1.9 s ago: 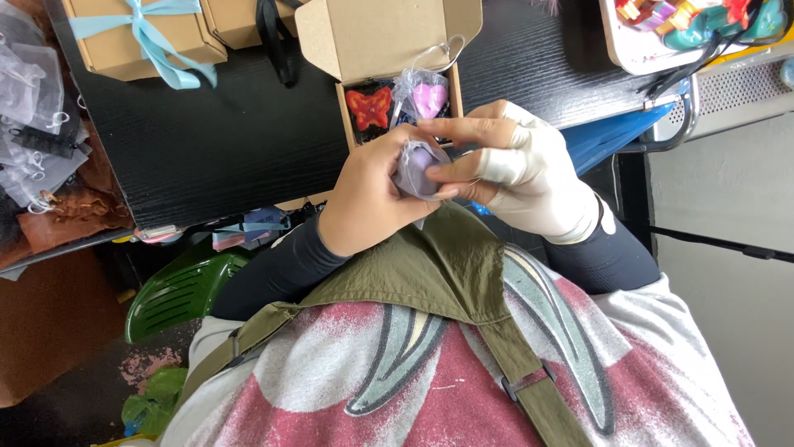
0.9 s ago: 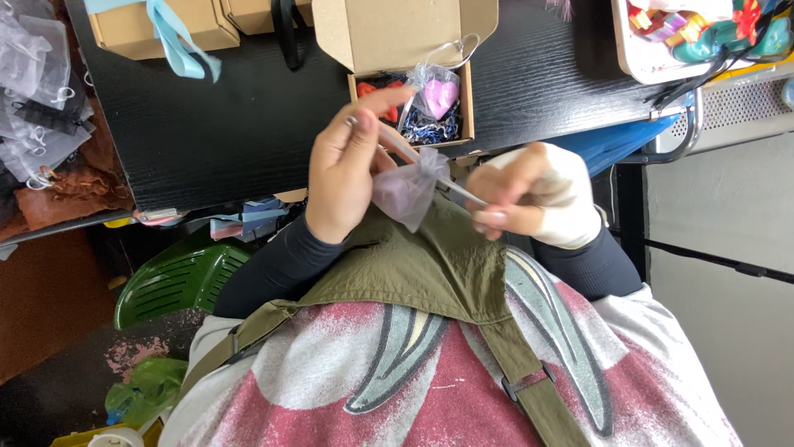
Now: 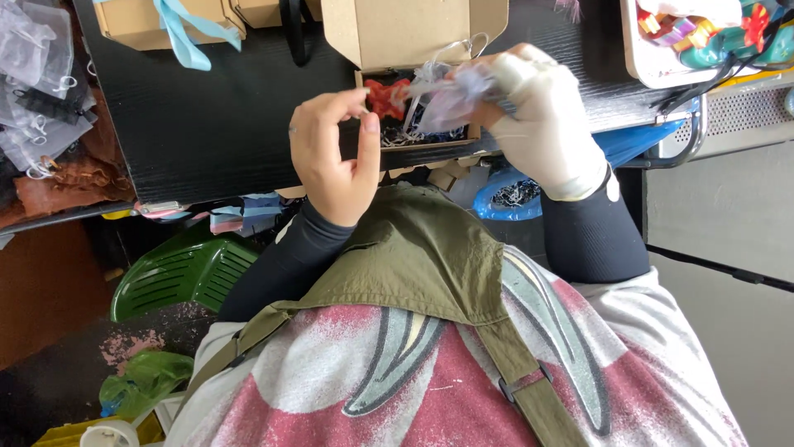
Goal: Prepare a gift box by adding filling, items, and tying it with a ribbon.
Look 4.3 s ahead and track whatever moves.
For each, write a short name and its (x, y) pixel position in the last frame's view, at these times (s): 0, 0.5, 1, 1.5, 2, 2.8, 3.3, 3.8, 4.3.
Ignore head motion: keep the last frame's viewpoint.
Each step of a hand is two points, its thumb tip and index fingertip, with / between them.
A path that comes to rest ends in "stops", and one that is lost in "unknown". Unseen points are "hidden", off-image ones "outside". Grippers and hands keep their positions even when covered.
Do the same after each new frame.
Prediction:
sheer drawstring pouch with lilac item: (447, 104) (427, 114) (433, 111) (433, 111) (433, 111) (420, 123) (431, 136) (434, 130) (442, 139)
brown cardboard gift box: (417, 81) (417, 81) (417, 81) (420, 83) (424, 87) (417, 110) (430, 118) (425, 113) (438, 125)
left hand: (373, 112)/(361, 92) (375, 124)/(374, 119) (362, 117)/(343, 100) (419, 169)/(338, 59) (418, 161)/(337, 62) (394, 169)/(366, 95) (388, 174)/(366, 81) (401, 175)/(374, 103) (418, 190)/(365, 88)
right hand: (463, 106)/(461, 78) (421, 129)/(441, 82) (432, 138)/(469, 75) (461, 146)/(490, 90) (446, 148)/(466, 97) (466, 39)/(446, 28) (542, 110)/(503, 86) (505, 154)/(505, 58) (477, 235)/(508, 71)

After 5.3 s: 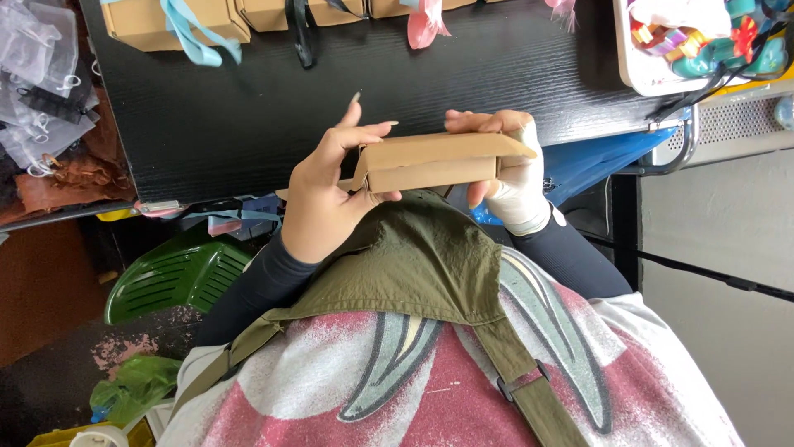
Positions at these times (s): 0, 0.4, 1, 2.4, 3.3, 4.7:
brown cardboard gift box: (432, 161) (426, 148) (423, 162) (404, 80) (394, 88) (419, 85)
pink satin ribbon: hidden hidden hidden (158, 213) (260, 253) (478, 161)
left hand: (403, 189)/(373, 140) (395, 186)/(343, 104) (390, 189)/(374, 167) (181, 213)/(169, 217) (257, 261)/(252, 248) (334, 148)/(342, 111)
right hand: (474, 201)/(487, 129) (454, 186)/(472, 97) (461, 200)/(476, 164) (426, 140)/(424, 123) (420, 149)/(419, 137) (631, 145)/(632, 136)

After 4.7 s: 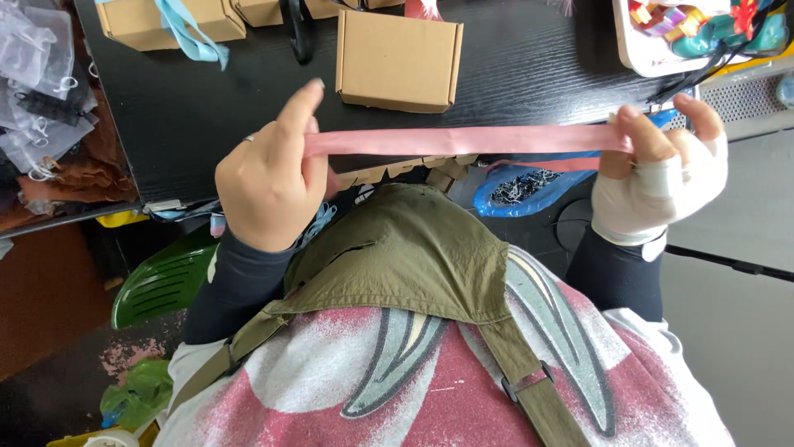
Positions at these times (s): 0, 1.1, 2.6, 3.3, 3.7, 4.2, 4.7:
brown cardboard gift box: (398, 62) (392, 66) (371, 127) (361, 86) (373, 117) (366, 126) (367, 123)
pink satin ribbon: (462, 140) (322, 161) (465, 111) (439, 131) (429, 111) (472, 105) (520, 98)
left hand: (315, 132)/(319, 91) (273, 148)/(241, 68) (356, 106)/(306, 37) (426, 129)/(455, 49) (433, 198)/(425, 38) (407, 190)/(445, 76) (410, 190)/(449, 90)
right hand: (621, 119)/(621, 108) (417, 126)/(437, 25) (515, 97)/(521, 119) (423, 148)/(432, 100) (446, 92)/(424, 79) (536, 66)/(525, 86) (650, 49)/(637, 69)

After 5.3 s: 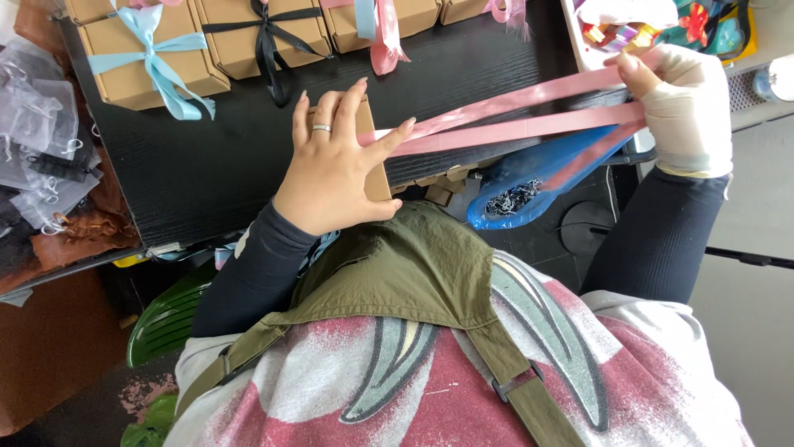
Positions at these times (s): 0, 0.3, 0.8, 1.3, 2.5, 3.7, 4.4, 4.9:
brown cardboard gift box: (354, 151) (351, 150) (352, 151) (367, 130) (389, 135) (415, 148) (429, 152) (471, 123)
pink satin ribbon: (509, 117) (494, 145) (505, 141) (446, 165) (377, 164) (400, 149) (424, 156) (443, 137)
left hand: (396, 206)/(414, 121) (397, 206)/(406, 125) (398, 209)/(397, 127) (424, 164)/(415, 98) (400, 121)/(408, 69) (379, 139)/(380, 102) (351, 139)/(350, 100) (374, 192)/(378, 186)
right hand: (623, 58)/(621, 70) (610, 144)/(616, 126) (684, 115)/(675, 139) (541, 222)/(503, 216) (409, 106)/(406, 50) (440, 169)/(461, 177) (481, 150)/(470, 165) (498, 123)/(472, 131)

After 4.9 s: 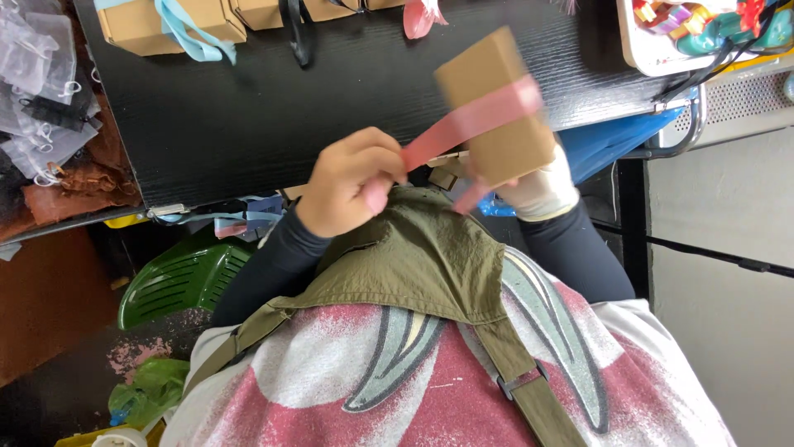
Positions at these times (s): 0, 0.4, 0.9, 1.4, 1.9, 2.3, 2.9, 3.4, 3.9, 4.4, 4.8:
brown cardboard gift box: (494, 109) (547, 67) (421, 122) (405, 122) (401, 128) (402, 123) (402, 122) (403, 120) (411, 134) (410, 121) (409, 103)
pink satin ribbon: (465, 122) (489, 82) (414, 138) (402, 128) (409, 129) (432, 123) (396, 117) (402, 113) (409, 122) (407, 102) (409, 99)
left hand: (390, 175)/(395, 170) (435, 168)/(445, 162) (364, 137)/(376, 88) (389, 135)/(343, 75) (391, 142)/(329, 77) (445, 192)/(430, 152) (256, 79)/(250, 38) (403, 123)/(385, 106) (412, 132)/(390, 127) (407, 105)/(393, 111) (416, 114)/(402, 111)
right hand: (523, 111)/(494, 118) (526, 96)/(491, 114) (476, 134)/(465, 144) (448, 130)/(485, 145) (445, 105)/(461, 124) (451, 95)/(459, 116) (453, 87)/(447, 119) (452, 88)/(446, 114) (439, 72)/(459, 83) (429, 150)/(446, 140) (420, 132)/(428, 106)

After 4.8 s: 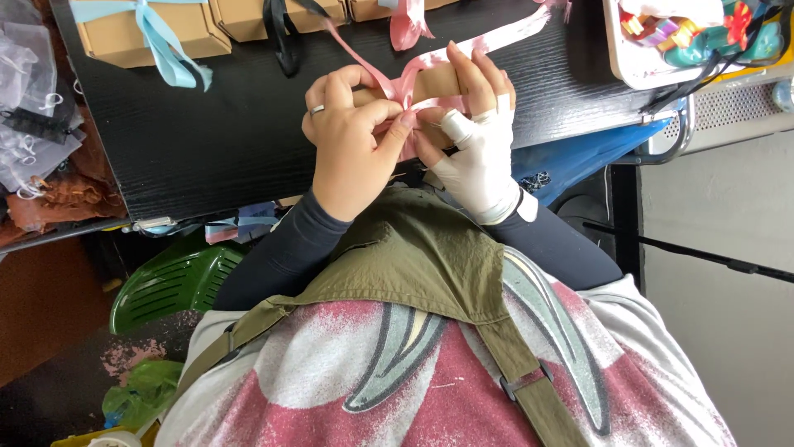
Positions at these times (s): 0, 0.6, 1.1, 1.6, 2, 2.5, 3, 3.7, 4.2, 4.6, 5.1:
brown cardboard gift box: (407, 109) (408, 115) (409, 115) (394, 139) (396, 126) (403, 133) (395, 122) stops
pink satin ribbon: (407, 106) (406, 109) (406, 113) (401, 138) (398, 125) (400, 131) (386, 120) (385, 121) (384, 123) (386, 124) (394, 115)
left hand: (414, 120)/(400, 117) (407, 119)/(397, 117) (404, 112)/(397, 114) (402, 155)/(389, 103) (367, 132)/(338, 117) (360, 151)/(341, 163) (338, 125)/(314, 131) (365, 146)/(335, 145) (352, 155)/(342, 171) (363, 170)/(367, 163) (390, 127)/(400, 107)
right hand: (418, 137)/(425, 112) (443, 177)/(451, 154) (472, 238)/(481, 221) (426, 178)/(440, 170) (439, 114)/(444, 86) (433, 118)/(440, 94) (431, 137)/(395, 118) (427, 136)/(394, 122) (431, 139)/(394, 123) (434, 134)/(396, 119) (434, 135)/(411, 124)

